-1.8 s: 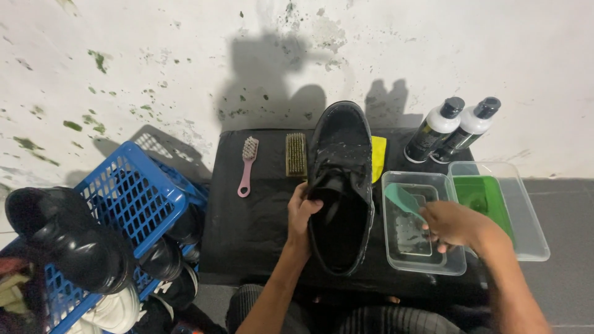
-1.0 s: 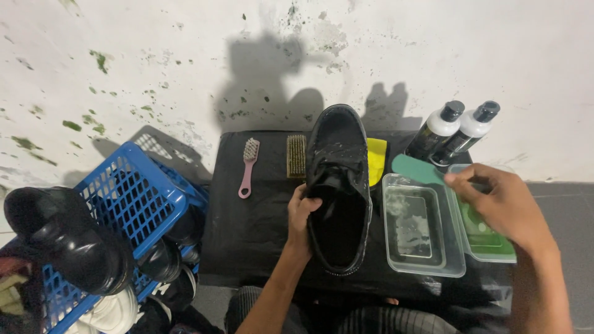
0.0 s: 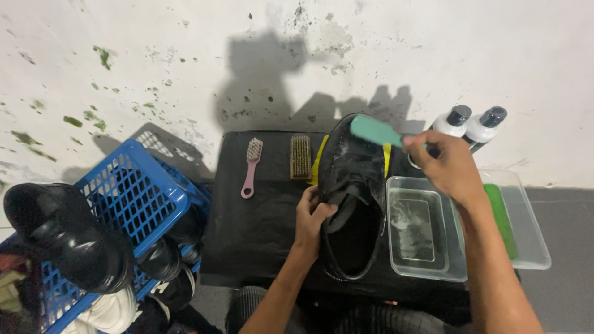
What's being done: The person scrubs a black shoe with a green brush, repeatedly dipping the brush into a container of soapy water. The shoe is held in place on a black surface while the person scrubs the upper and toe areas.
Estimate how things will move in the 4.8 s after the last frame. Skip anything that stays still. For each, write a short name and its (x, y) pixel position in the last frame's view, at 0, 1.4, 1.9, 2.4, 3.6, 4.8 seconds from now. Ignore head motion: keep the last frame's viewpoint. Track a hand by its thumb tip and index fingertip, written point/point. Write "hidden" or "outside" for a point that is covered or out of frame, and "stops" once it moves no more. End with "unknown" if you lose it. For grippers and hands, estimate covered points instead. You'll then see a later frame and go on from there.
black lace-up shoe: (352, 196) (358, 203) stops
green scrub brush: (394, 138) (388, 162) (386, 163) (390, 157) (380, 163) (382, 153)
left hand: (335, 204)/(328, 188) (341, 213)/(334, 192) (342, 215)/(334, 192) (350, 208)/(328, 165) (345, 211)/(324, 177) (347, 213)/(330, 180)
right hand: (411, 144)/(404, 143) (400, 160)/(392, 157) (392, 163)/(389, 155) (392, 161)/(393, 153) (380, 166)/(379, 160) (397, 147)/(398, 143)

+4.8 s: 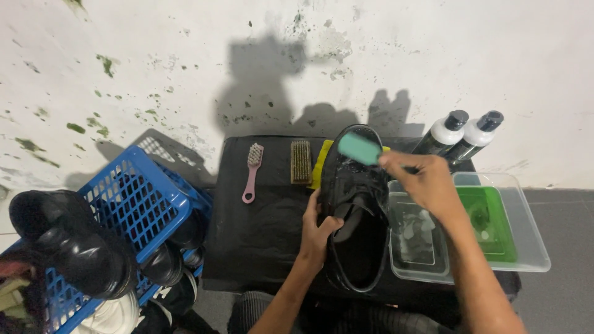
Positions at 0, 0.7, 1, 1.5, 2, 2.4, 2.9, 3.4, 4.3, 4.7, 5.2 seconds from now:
green scrub brush: (378, 156) (390, 174) (388, 177) (381, 174) (376, 171) (392, 173) (397, 146) (406, 145) (383, 163) (382, 150) (371, 158)
left hand: (344, 215)/(327, 183) (342, 219)/(330, 184) (340, 219)/(329, 186) (344, 222)/(334, 188) (338, 215)/(324, 186) (336, 214)/(325, 186) (326, 219)/(329, 190) (325, 223)/(328, 193) (337, 221)/(329, 184) (350, 223)/(329, 183) (351, 224)/(330, 184)
right hand: (392, 150)/(393, 146) (397, 171)/(388, 173) (393, 175)/(384, 175) (384, 173)/(376, 177) (379, 173)/(372, 166) (397, 173)/(391, 165) (407, 150)/(403, 143) (414, 148)/(410, 140) (384, 163)/(384, 161) (390, 161)/(384, 153) (376, 168)/(370, 160)

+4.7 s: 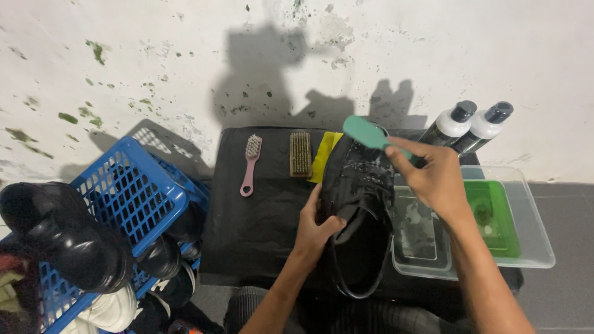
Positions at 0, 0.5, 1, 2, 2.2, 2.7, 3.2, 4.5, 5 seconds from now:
black lace-up shoe: (359, 208) (360, 210) (365, 213) (369, 215) (368, 214) (367, 214) (363, 210) (343, 199) (344, 201)
green scrub brush: (384, 142) (373, 151) (375, 149) (388, 148) (388, 142) (416, 137) (416, 133) (393, 134) (393, 133)
left hand: (350, 218)/(329, 176) (351, 218)/(330, 177) (352, 222)/(334, 181) (357, 227)/(340, 183) (354, 224)/(335, 181) (351, 222)/(338, 184) (344, 220)/(335, 181) (320, 211)/(325, 179) (320, 214)/(328, 187)
right hand: (392, 153)/(387, 146) (378, 161)/(371, 153) (379, 156)/(378, 149) (389, 157)/(392, 152) (390, 153)/(392, 149) (417, 139)/(420, 141) (423, 136)/(423, 140) (399, 140)/(396, 138) (399, 141)/(398, 136)

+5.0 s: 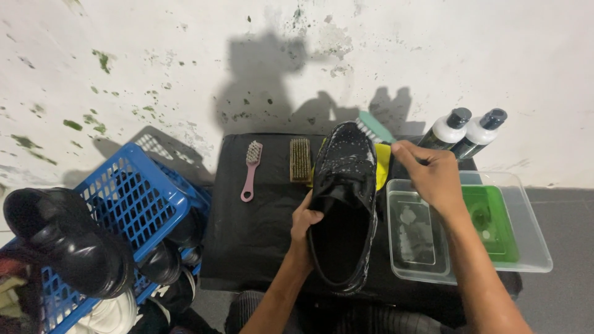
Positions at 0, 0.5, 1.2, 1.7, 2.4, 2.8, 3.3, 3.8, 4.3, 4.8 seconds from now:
green scrub brush: (390, 139) (384, 145) (385, 148) (379, 166) (378, 164) (380, 159) (430, 173) (442, 210) (416, 229) (431, 212)
left hand: (319, 219)/(327, 193) (327, 212)/(317, 180) (333, 215)/(323, 189) (331, 215)/(329, 194) (331, 216)/(325, 194) (333, 215)/(326, 191) (324, 215)/(326, 193) (324, 211)/(327, 196) (326, 213)/(328, 199) (328, 214)/(330, 198)
right hand: (396, 147)/(395, 143) (380, 156)/(386, 148) (389, 157)/(396, 148) (384, 173)/(377, 167) (380, 169)/(375, 163) (383, 168)/(378, 165) (445, 174)/(455, 206) (460, 218)/(461, 231) (410, 236)/(426, 258) (432, 216)/(427, 225)

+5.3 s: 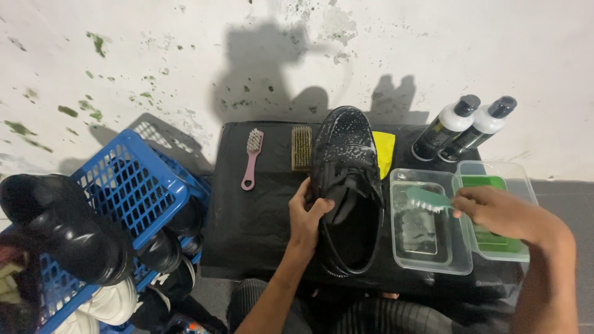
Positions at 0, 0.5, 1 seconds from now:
black lace-up shoe: (347, 189) (348, 189) (334, 185)
green scrub brush: (446, 202) (448, 205) (430, 165)
left hand: (330, 200)/(332, 181) (334, 200)/(332, 183) (334, 200)/(314, 169)
right hand: (453, 200)/(453, 224) (452, 207)/(448, 221) (441, 184)/(427, 164)

